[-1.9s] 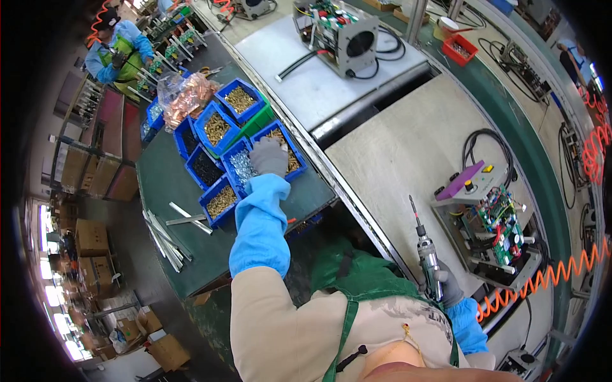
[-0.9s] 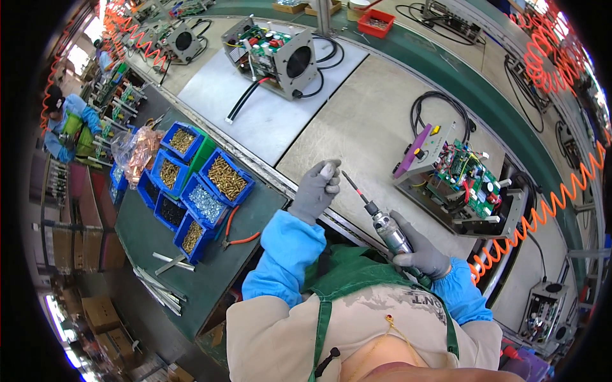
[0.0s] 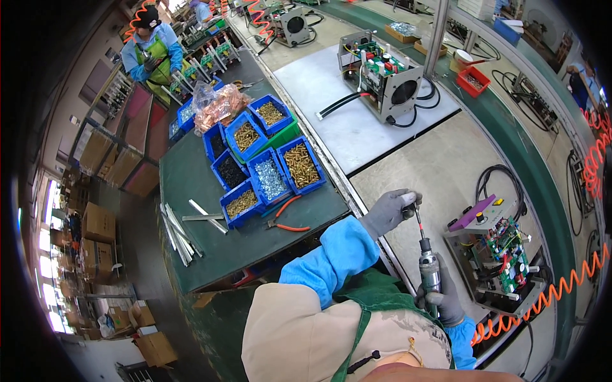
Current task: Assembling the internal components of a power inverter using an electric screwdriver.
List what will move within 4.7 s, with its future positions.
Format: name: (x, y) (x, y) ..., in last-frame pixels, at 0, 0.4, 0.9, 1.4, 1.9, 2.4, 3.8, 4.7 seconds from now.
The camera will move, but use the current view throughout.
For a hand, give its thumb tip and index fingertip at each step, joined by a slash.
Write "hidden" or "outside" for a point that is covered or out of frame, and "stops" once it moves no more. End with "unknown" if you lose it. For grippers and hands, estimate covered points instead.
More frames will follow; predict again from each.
silver power screwdriver: (430, 273) (421, 256) (432, 248) (441, 253) (463, 291) (469, 322) (439, 293) (435, 294)
flat silver metal bar: (203, 218) (203, 218) (201, 224) (214, 169) (403, 208) (403, 211) (416, 206) (416, 206)
small brass screw: (415, 202) (397, 179) (413, 179) (434, 180) (483, 211) hidden (441, 215) (434, 216)
left hand: (413, 195)/(420, 198) (398, 189)/(406, 184) (207, 216)/(205, 220) (225, 182)/(229, 180) (380, 224)/(381, 216) (398, 216)/(397, 207) (446, 208)/(451, 203) (444, 213)/(450, 212)
right hand: (431, 300)/(435, 257) (420, 280)/(427, 240) (435, 266)/(440, 236) (440, 275)/(449, 240) (456, 314)/(471, 280) (461, 344)/(479, 309) (428, 320)/(445, 280) (420, 320)/(445, 280)

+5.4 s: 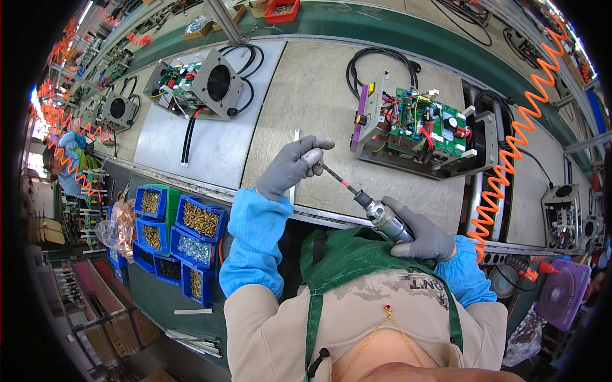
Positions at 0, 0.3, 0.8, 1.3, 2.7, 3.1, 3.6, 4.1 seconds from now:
silver power screwdriver: (385, 221) (386, 222) (381, 221) (392, 211) (507, 244) (504, 248) (488, 247) (463, 248)
flat silver metal bar: (294, 170) (294, 170) (294, 170) (292, 166) (441, 178) (432, 141) stops
small brass screw: (318, 162) (315, 166) (313, 164) (331, 141) hidden hidden hidden (480, 164)
left hand: (319, 154)/(330, 146) (317, 158)/(328, 149) (318, 157)/(323, 145) (294, 177)/(286, 178) (449, 185)/(461, 163) (440, 150)/(457, 141) (442, 146)/(455, 135) (443, 146)/(454, 135)
right hand: (395, 254)/(386, 200) (398, 256)/(383, 204) (391, 253)/(378, 203) (397, 247)/(393, 193) (502, 275)/(505, 230) (500, 282)/(503, 234) (485, 282)/(492, 231) (457, 278)/(467, 233)

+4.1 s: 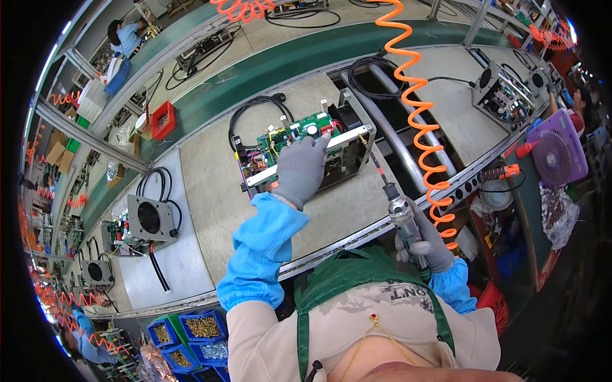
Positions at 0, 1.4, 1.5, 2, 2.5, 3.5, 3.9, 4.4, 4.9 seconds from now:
silver power screwdriver: (404, 220) (386, 215) (386, 215) (395, 219) (404, 206) (374, 219) stops
small brass screw: (363, 141) (348, 144) (347, 144) hidden hidden hidden hidden hidden hidden
left hand: (323, 154)/(326, 137) (283, 175)/(285, 157) (282, 174)/(285, 157) (310, 163)/(295, 152) (213, 261)/(205, 254) (228, 162)/(233, 151) (212, 203)/(215, 192) (337, 125)/(333, 132) (342, 130)/(336, 130)
right hand: (414, 250)/(403, 202) (396, 235)/(386, 200) (396, 236)/(386, 200) (403, 228)/(393, 209) (410, 224)/(399, 207) (373, 243)/(372, 200) (382, 241)/(378, 201) (379, 244)/(378, 202) (378, 244)/(376, 202)

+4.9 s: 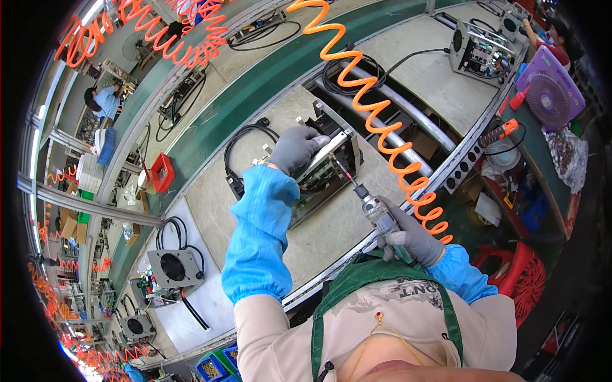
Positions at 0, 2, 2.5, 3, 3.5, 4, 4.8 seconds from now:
silver power screwdriver: (382, 219) (383, 222) (383, 216) (382, 214) (381, 213) (390, 208) (392, 200)
left hand: (326, 140)/(321, 141) (302, 192)/(282, 164) (280, 198)/(276, 182) (302, 187)/(273, 174) (297, 184)/(265, 173) (307, 177)/(281, 166) (305, 181)/(278, 168)
right hand: (388, 244)/(378, 201) (389, 246)/(383, 203) (388, 243)/(383, 197) (388, 242)/(384, 197) (388, 238)/(380, 194) (400, 224)/(394, 183) (403, 213)/(394, 182)

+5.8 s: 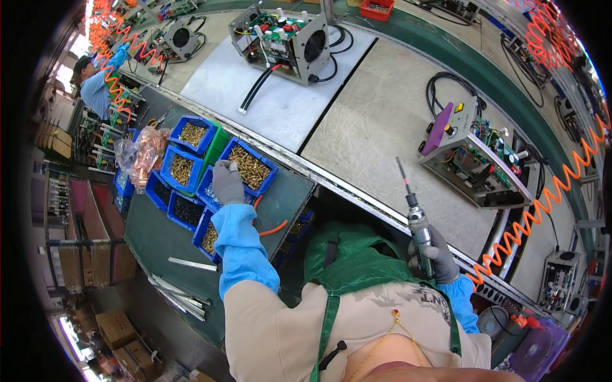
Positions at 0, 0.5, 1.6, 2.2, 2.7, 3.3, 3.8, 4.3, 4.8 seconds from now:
silver power screwdriver: (420, 229) (402, 236) (427, 232) (447, 250) (466, 242) (489, 244) (491, 243) (472, 237) (465, 233)
small brass screw: (232, 164) (357, 164) (400, 149) (446, 163) (489, 169) (500, 169) hidden hidden hidden
left hand: (235, 163)/(229, 165) (349, 161)/(352, 155) (223, 199)/(218, 197) (202, 184)/(200, 179) (480, 152)/(485, 147) (493, 154)/(490, 150) (494, 156)/(491, 152) (492, 155)/(490, 152) (489, 156)/(486, 148)
right hand: (426, 250)/(414, 227) (398, 269)/(403, 217) (425, 259)/(429, 212) (440, 277)/(452, 234) (455, 261)/(475, 230) (488, 259)/(490, 230) (484, 257)/(494, 228) (467, 246)/(481, 222) (459, 246)/(475, 222)

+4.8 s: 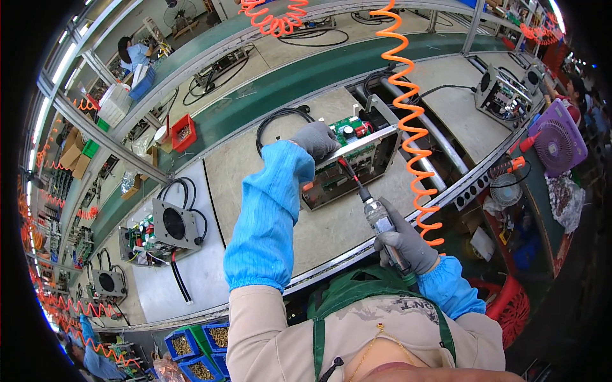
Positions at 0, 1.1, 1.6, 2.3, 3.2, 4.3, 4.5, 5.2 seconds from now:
silver power screwdriver: (381, 223) (378, 222) (377, 224) (378, 224) (378, 219) (378, 222) (395, 245) (457, 215)
left hand: (338, 147)/(332, 143) (336, 148)/(332, 143) (331, 164)/(336, 150) (331, 162)/(336, 150) (342, 163)/(337, 149) (344, 167)/(344, 149) (386, 234)/(393, 220) (382, 248)/(378, 248)
right hand: (384, 239)/(381, 202) (379, 237)/(380, 203) (380, 241)/(378, 203) (380, 243)/(378, 203) (381, 241)/(379, 202) (382, 245)/(380, 204) (398, 265)/(389, 229) (465, 210)/(474, 214)

